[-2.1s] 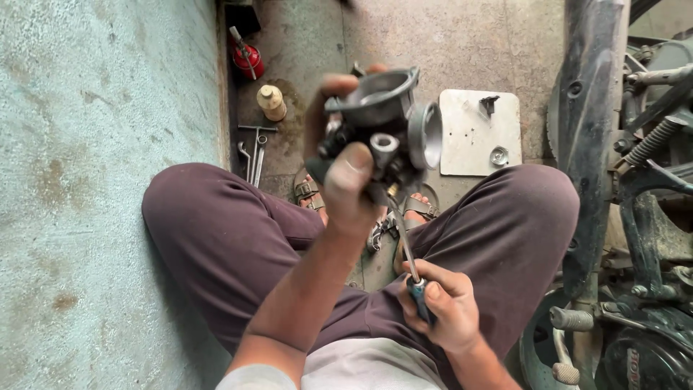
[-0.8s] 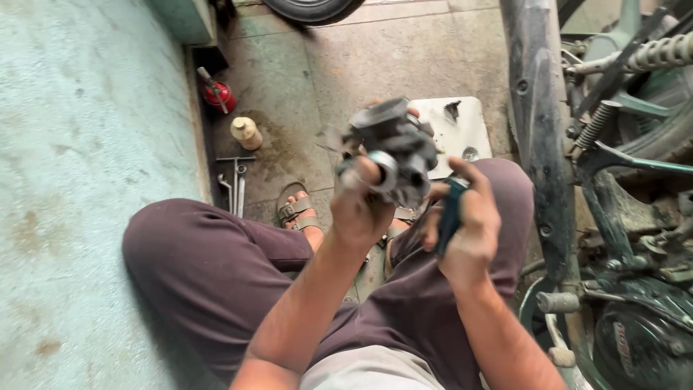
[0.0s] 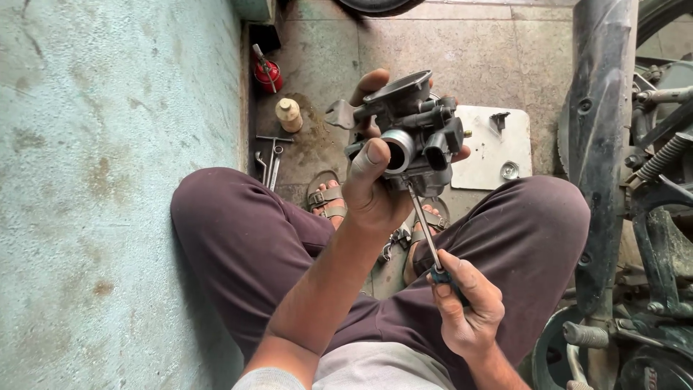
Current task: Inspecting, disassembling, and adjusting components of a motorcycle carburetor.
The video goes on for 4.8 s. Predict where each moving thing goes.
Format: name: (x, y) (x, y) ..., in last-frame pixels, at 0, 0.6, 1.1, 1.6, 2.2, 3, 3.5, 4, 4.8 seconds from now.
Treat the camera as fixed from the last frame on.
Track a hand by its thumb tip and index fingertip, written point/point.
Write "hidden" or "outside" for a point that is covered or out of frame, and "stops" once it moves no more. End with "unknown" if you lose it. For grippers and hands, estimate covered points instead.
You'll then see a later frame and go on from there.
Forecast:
metal carburetor body: (403, 132) (405, 130) (388, 130) (409, 134) (421, 140) (412, 133) (415, 132) (414, 131) (424, 132)
left hand: (381, 147)/(386, 90) (400, 175)/(380, 97) (379, 150)/(368, 90) (416, 169)/(386, 108) (426, 179)/(391, 107) (387, 149)/(371, 98) (405, 155)/(373, 98) (398, 150)/(367, 96) (397, 160)/(388, 102)
right hand: (437, 287)/(444, 255) (437, 285)/(459, 278) (434, 291)/(447, 268) (432, 286)/(442, 267) (447, 303)/(451, 263) (435, 289)/(438, 258) (436, 285)/(439, 253) (437, 287)/(439, 253) (420, 278)/(430, 253)

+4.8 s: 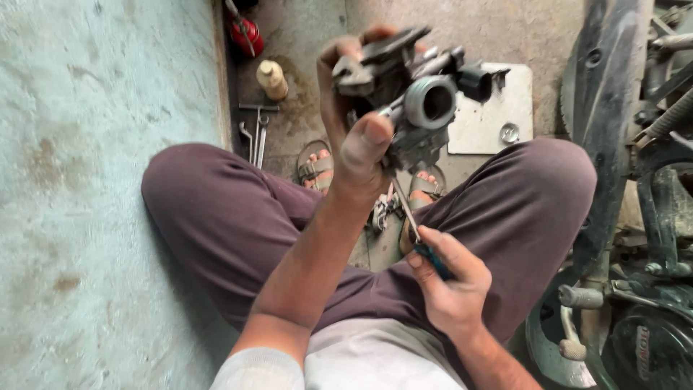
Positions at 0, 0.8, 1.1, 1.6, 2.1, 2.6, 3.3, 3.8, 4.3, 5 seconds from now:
metal carburetor body: (409, 97) (340, 119) (339, 124) (336, 126) (352, 125) (350, 110) (361, 119) (374, 116) (386, 120) (478, 271)
blue-handled screwdriver: (417, 238) (431, 234) (428, 235) (427, 236) (428, 236) (421, 246) (419, 246) (428, 242) (406, 265) (500, 227)
left hand: (379, 133)/(368, 64) (253, 152)/(310, 86) (253, 160)/(311, 83) (249, 165)/(311, 93) (292, 174)/(324, 91) (286, 143)/(314, 81) (302, 155)/(326, 82) (332, 169)/(329, 81) (346, 164)/(340, 69) (476, 344)/(500, 321)
right hand: (410, 256)/(421, 230) (440, 260)/(443, 232) (437, 260)/(440, 233) (439, 264)/(439, 234) (431, 256)/(444, 231) (422, 265)/(434, 245) (418, 270)/(430, 245) (422, 258)/(438, 246) (408, 284)/(416, 251) (518, 274)/(478, 220)

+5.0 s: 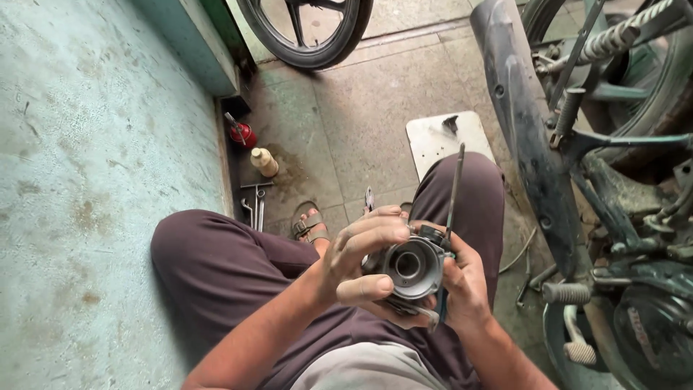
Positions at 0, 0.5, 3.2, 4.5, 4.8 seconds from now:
metal carburetor body: (412, 268) (416, 264) (291, 172) (341, 183) (354, 200)
blue-handled screwdriver: (447, 236) (466, 244) (440, 180) hidden hidden
black diaphragm slide with needle and orange ring: (450, 125) (450, 125) (453, 92) (448, 200) (432, 219)
left hand: (425, 329)/(385, 282) (424, 315)/(402, 218) (287, 216)/(282, 198) (359, 208)/(332, 160) (376, 226)/(337, 172)
right hand: (451, 266)/(422, 233) (447, 264)/(442, 230) (463, 108)/(448, 103) (455, 203)/(446, 193) (424, 219)/(437, 205)

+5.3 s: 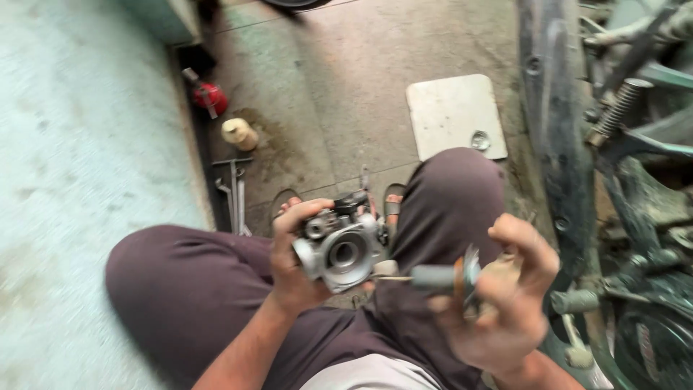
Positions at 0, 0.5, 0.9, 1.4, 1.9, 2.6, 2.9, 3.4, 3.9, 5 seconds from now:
metal carburetor body: (341, 249) (344, 245) (347, 252) (329, 279) (327, 277) (339, 263) (336, 270) (330, 277) (328, 276) (356, 271)
black diaphragm slide with needle and orange ring: (453, 280) (462, 245) (416, 234) (364, 265) (351, 265) (348, 245) (343, 263) (340, 275) (337, 275) (422, 279)
left hand: (374, 280)/(315, 208) (379, 283)/(317, 208) (350, 305)/(334, 204) (298, 313)/(342, 199) (287, 283)/(354, 208) (298, 221)/(357, 219) (308, 231)/(357, 224) (302, 245)/(352, 233) (300, 255)/(336, 220) (372, 311)/(344, 236)
right hand: (423, 300)/(466, 287) (486, 310)/(471, 243) (428, 304)/(428, 218) (388, 335)/(372, 263) (391, 330)/(354, 272) (398, 291)/(344, 252) (399, 303)/(341, 272) (396, 320)/(345, 288) (385, 328)/(350, 276) (447, 344)/(425, 281)

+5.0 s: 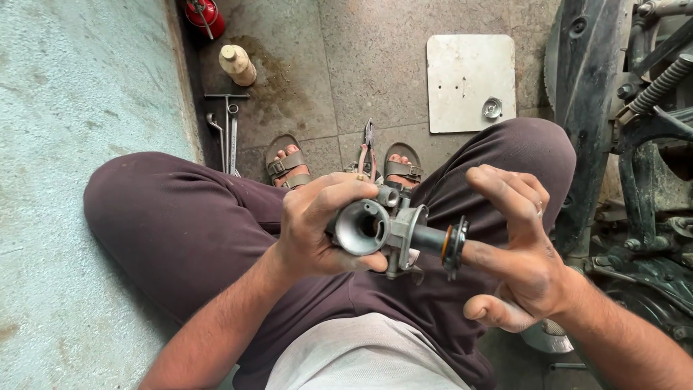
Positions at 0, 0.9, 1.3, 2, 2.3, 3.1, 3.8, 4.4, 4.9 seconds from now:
metal carburetor body: (377, 227) (387, 221) (370, 217) (421, 204) (406, 200) (432, 216) (436, 223) (417, 210) (421, 212)
black diaphragm slide with needle and orange ring: (444, 244) (478, 220) (509, 218) (527, 167) (493, 164) (495, 178) (498, 187) (490, 195) (493, 185)
left hand: (388, 271)/(368, 188) (393, 263)/(372, 185) (349, 248)/(348, 170) (410, 238)/(379, 186) (374, 228)/(363, 173) (451, 195)/(453, 179) (463, 206)/(475, 191) (477, 204)/(464, 183) (420, 169)/(422, 155)
right hand: (468, 311)/(443, 247) (570, 224)/(474, 213) (600, 231)/(503, 205) (587, 230)/(512, 142) (552, 228)/(496, 130) (537, 235)/(492, 150) (517, 248)/(486, 176) (501, 254)/(468, 195) (518, 246)/(481, 180)

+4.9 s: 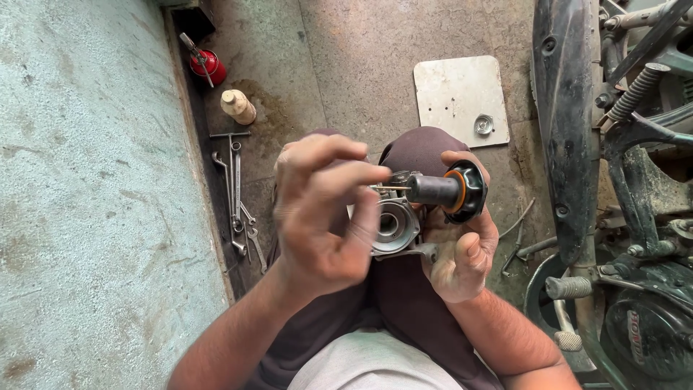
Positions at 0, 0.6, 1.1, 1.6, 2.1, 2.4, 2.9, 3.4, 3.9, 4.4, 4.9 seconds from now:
metal carburetor body: (390, 222) (395, 227) (384, 218) (374, 225) (348, 248) (344, 260) (342, 264) (338, 269) (326, 264) stops
black diaphragm slide with needle and orange ring: (449, 191) (449, 191) (460, 174) (478, 173) (456, 217) (416, 249) (385, 257) (379, 261) (369, 260) (370, 258) (369, 254)
left hand: (373, 184)/(375, 171) (401, 196)/(398, 182) (396, 243)/(361, 179) (384, 275)/(352, 191) (370, 303)/(334, 223) (377, 308)/(332, 234) (374, 323)/(337, 241) (376, 326)/(333, 237) (351, 326)/(309, 233) (351, 321)/(313, 229) (356, 322)/(308, 234)
right hand: (475, 243)/(441, 187) (482, 242)/(444, 179) (486, 228)/(453, 153) (545, 229)/(465, 167) (552, 266)/(465, 192) (478, 333)/(428, 240) (429, 329)/(393, 248) (409, 324)/(389, 260) (419, 291)/(368, 263) (433, 297)/(367, 262) (426, 297)/(363, 254)

